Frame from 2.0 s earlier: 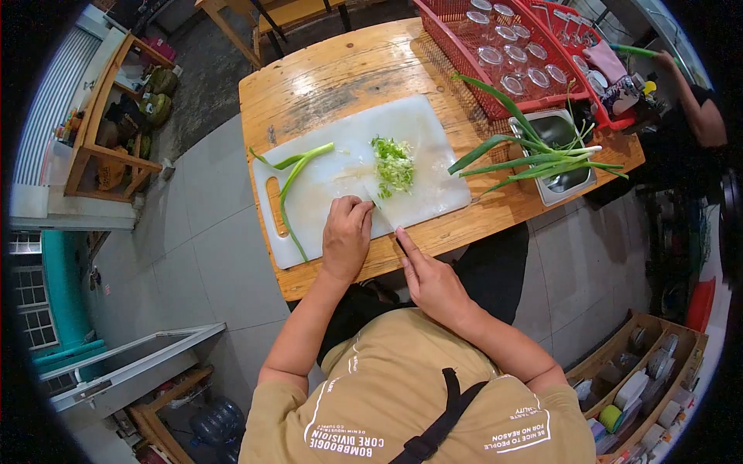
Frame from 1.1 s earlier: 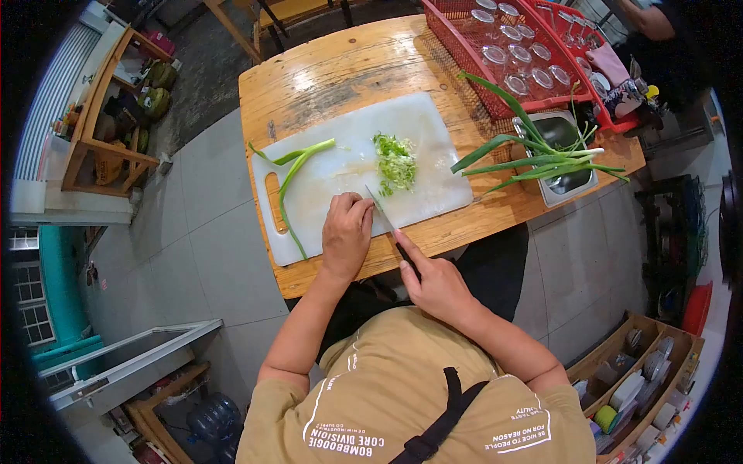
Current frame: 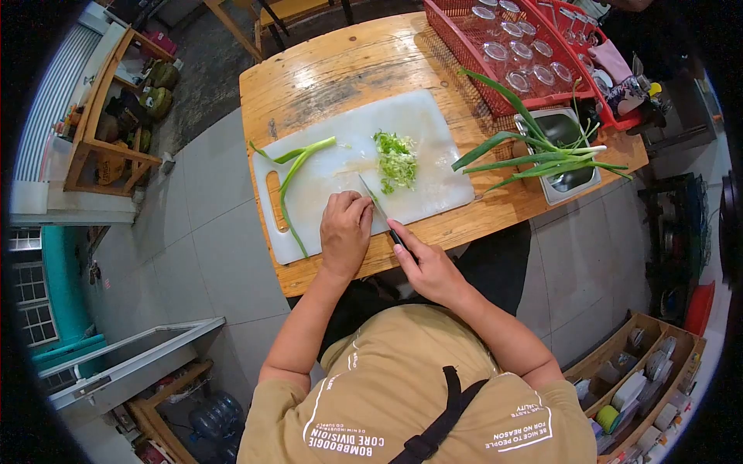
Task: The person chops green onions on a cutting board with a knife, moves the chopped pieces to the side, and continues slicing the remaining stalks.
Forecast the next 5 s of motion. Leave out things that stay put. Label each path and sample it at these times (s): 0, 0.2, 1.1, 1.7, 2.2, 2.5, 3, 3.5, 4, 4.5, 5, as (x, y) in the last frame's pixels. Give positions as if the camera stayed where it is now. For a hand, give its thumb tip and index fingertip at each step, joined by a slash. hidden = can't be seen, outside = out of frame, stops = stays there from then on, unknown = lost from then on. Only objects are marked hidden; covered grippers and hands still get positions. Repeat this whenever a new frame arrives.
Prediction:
black-handled knife: (387, 222) (393, 230) (395, 230) (394, 234) (393, 231) (396, 234) (402, 225) (393, 233) (395, 236) (392, 229) (396, 234)
right hand: (398, 246)/(392, 217) (404, 253)/(398, 223) (405, 256)/(401, 227) (405, 260)/(399, 230) (403, 255)/(398, 227) (407, 261)/(402, 232) (409, 252)/(406, 224) (405, 258)/(399, 230) stops

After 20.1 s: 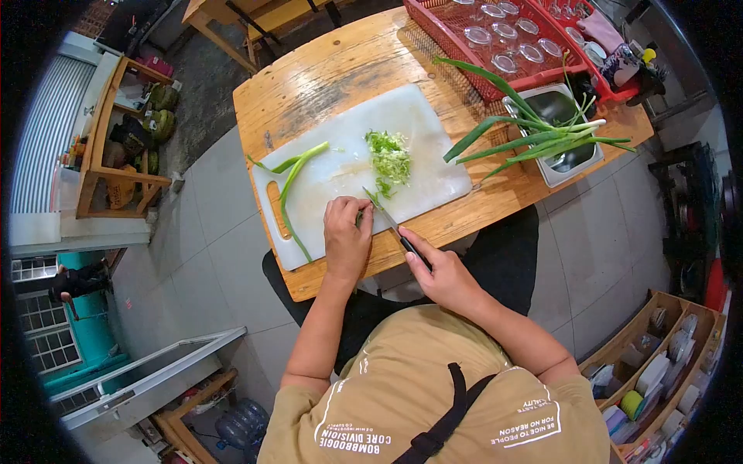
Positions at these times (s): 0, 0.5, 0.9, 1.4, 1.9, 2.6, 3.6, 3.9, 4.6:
black-handled knife: (397, 231) (395, 228) (395, 225) (403, 236) (397, 231) (406, 228) (404, 233) (401, 228) (408, 202)
right hand: (410, 254)/(403, 225) (407, 251)/(401, 224) (405, 246)/(398, 220) (415, 258)/(408, 234) (408, 252)/(402, 225) (416, 249)/(407, 224) (413, 254)/(407, 228) (406, 250)/(402, 225) (417, 219)/(409, 194)

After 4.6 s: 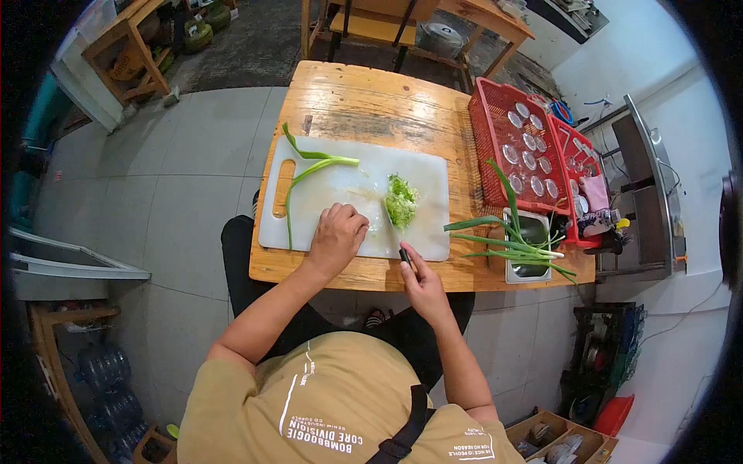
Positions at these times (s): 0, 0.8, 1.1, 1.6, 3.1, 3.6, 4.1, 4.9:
black-handled knife: (399, 245) (400, 245) (403, 249) (423, 253) (429, 254) stops
single green onion leaf: hidden hidden (330, 278) (358, 252) stops
left hand: (364, 227)/(364, 221) (369, 222)/(372, 213) (363, 213)/(367, 203) (398, 209)/(414, 189) (417, 168)/(425, 165) (404, 205)/(419, 185) (411, 186)/(419, 181) (416, 185)/(418, 177)
right hand: (401, 261)/(402, 239) (400, 263)/(405, 236) (402, 273)/(407, 246) (422, 276)/(426, 254) (428, 277)/(431, 255) stops

